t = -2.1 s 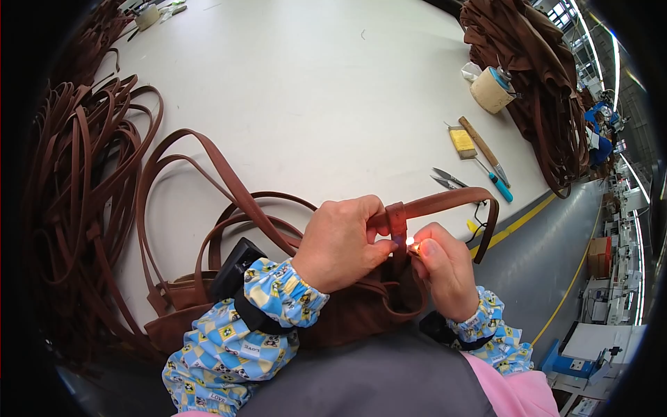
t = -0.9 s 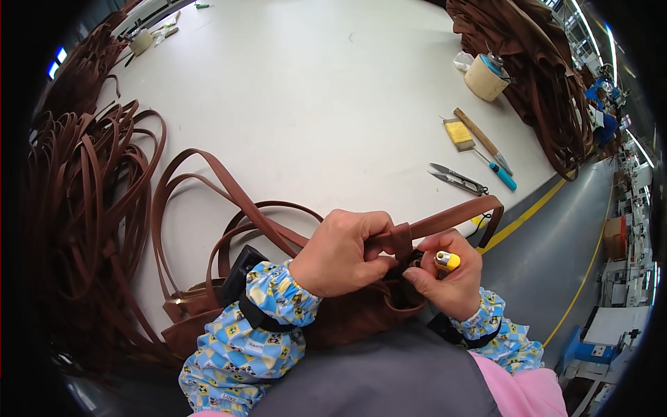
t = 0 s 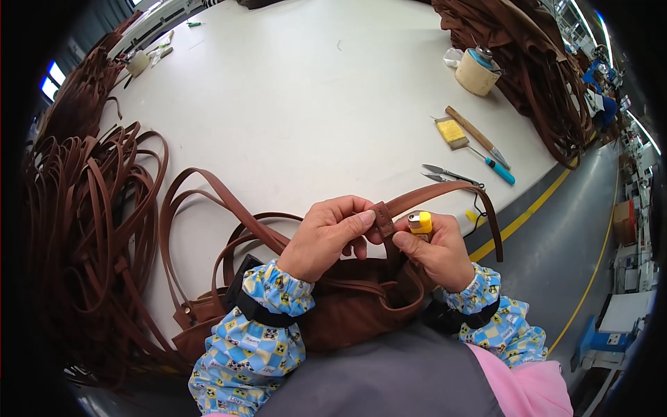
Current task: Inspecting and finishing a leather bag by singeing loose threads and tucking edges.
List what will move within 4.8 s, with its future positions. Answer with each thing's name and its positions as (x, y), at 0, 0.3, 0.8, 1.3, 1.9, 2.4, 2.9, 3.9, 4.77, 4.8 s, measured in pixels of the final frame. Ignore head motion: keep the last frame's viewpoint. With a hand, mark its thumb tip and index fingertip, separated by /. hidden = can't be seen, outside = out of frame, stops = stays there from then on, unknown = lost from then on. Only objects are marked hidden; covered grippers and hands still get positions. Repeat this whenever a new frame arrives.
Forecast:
brown tote bag: (331, 304) (332, 305) (337, 308) (333, 328) (331, 324) (333, 317) (335, 314) (333, 318) stops
yellow lighter: (420, 223) (421, 228) (425, 274) (424, 285) (421, 275) (428, 282) (437, 315) (420, 234) (424, 165) (425, 161)
left hand: (370, 213)/(380, 216) (367, 210)/(380, 217) (384, 265)/(385, 257) (380, 308)/(374, 300) (383, 297)/(378, 285) (386, 272)/(376, 264) (385, 262)/(376, 255) (389, 270)/(377, 263) (390, 277)/(387, 255) (391, 278)/(393, 249)
right hand: (395, 236)/(391, 232) (393, 240)/(391, 235) (391, 267)/(393, 252) (403, 275)/(411, 260) (397, 272)/(409, 259) (407, 271)/(417, 265) (424, 337)/(434, 312) (407, 241)/(420, 221) (411, 185)/(425, 164) (416, 178)/(429, 159)

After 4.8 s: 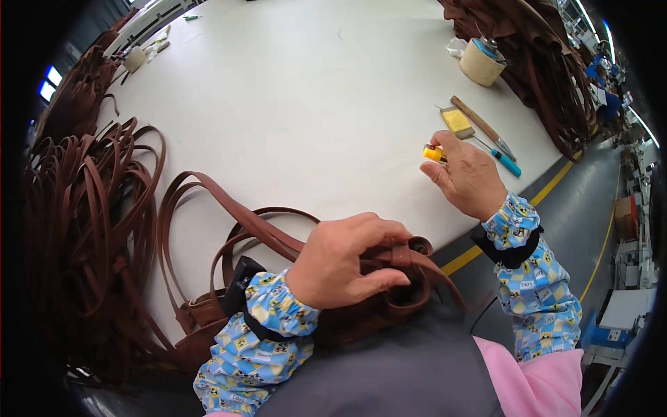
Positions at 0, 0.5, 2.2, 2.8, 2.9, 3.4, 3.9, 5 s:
brown tote bag: (336, 318) (347, 318) (142, 107) (220, 157) (217, 158) (221, 94) hidden outside
yellow lighter: (434, 153) (452, 157) stops
left hand: (401, 274)/(403, 245) (375, 260)/(375, 243) (73, 257)/(63, 235) (149, 219)/(138, 221) (154, 214)/(141, 221) (113, 198)/(126, 185) unknown
right hand: (425, 171)/(437, 151) (408, 275)/(405, 231) (392, 133)/(356, 128) (301, 126)/(323, 138) (283, 127)/(311, 129) unknown

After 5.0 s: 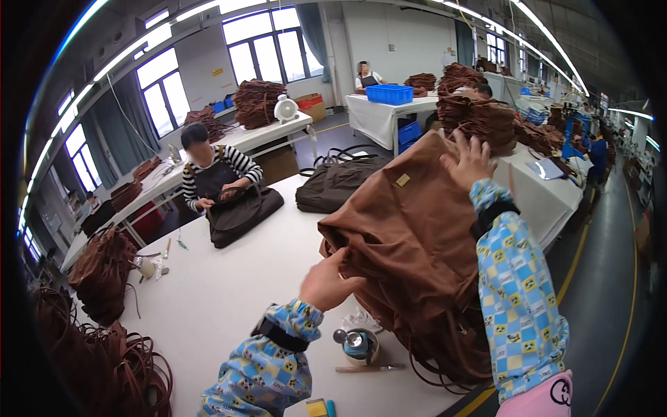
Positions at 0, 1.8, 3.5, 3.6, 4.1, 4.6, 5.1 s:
brown tote bag: (412, 229) (414, 208) stops
metal thread snips: outside outside (333, 416) (334, 415) outside outside outside

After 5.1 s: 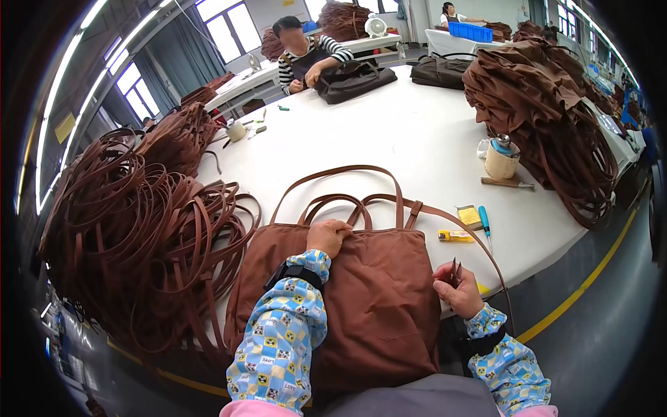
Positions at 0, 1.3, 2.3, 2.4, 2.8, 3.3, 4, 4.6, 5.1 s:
brown tote bag: (344, 302) (369, 268) (338, 292) (336, 303) (340, 304) (341, 301) (335, 302) (334, 300) (345, 300)
metal thread snips: (455, 275) (437, 273) (395, 318) (394, 319) (504, 313) (496, 321) (568, 313) (482, 338) (437, 355)
left hand: (347, 231)/(345, 226) (361, 225)/(350, 224) (228, 363)/(199, 330) (262, 364)/(237, 326) (288, 363)/(260, 331) (285, 360)/(261, 331) (269, 318)/(264, 313) (262, 380)/(230, 344) (269, 366)/(258, 346)
right hand: (432, 285)/(433, 277) (420, 282)/(419, 277) (392, 323)/(391, 295) (402, 318)/(395, 301) (480, 310)/(485, 312) (484, 319)/(490, 318) (562, 312)/(566, 318) (475, 339)/(477, 333) (431, 359)/(437, 352)

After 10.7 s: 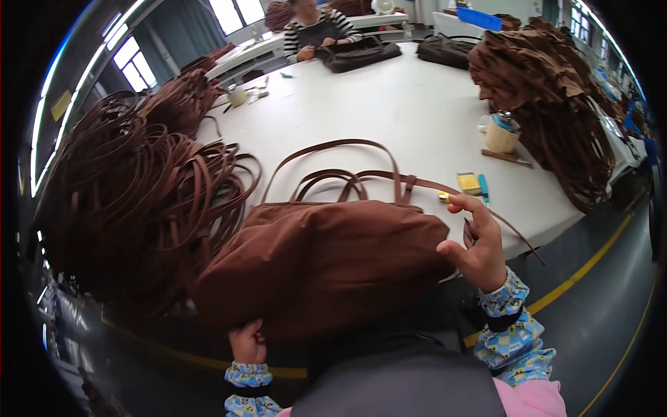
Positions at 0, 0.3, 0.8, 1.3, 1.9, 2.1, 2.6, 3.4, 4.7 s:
brown tote bag: (328, 263) (315, 267) (310, 269) (340, 282) (351, 276) (351, 276) (358, 280) (362, 293) (361, 307)
metal thread snips: (470, 229) (448, 243) (462, 295) (465, 330) (448, 333) (458, 325) (442, 262) (426, 301) (453, 260)
left hand: (258, 321)/(247, 312) (239, 330)/(209, 307) (241, 322)/(234, 318) (256, 371)/(258, 361) (289, 344)/(287, 302) (286, 325)/(292, 272) (370, 232)/(363, 210) (331, 302)/(312, 299) (352, 315)/(354, 315)
right hand: (435, 248)/(456, 198) (424, 254)/(430, 233) (445, 282)/(454, 285) (452, 317)/(460, 315) (448, 329)/(448, 325) (465, 323)/(455, 320) (428, 264)/(431, 245) (408, 301)/(394, 274) (436, 275)/(434, 273)

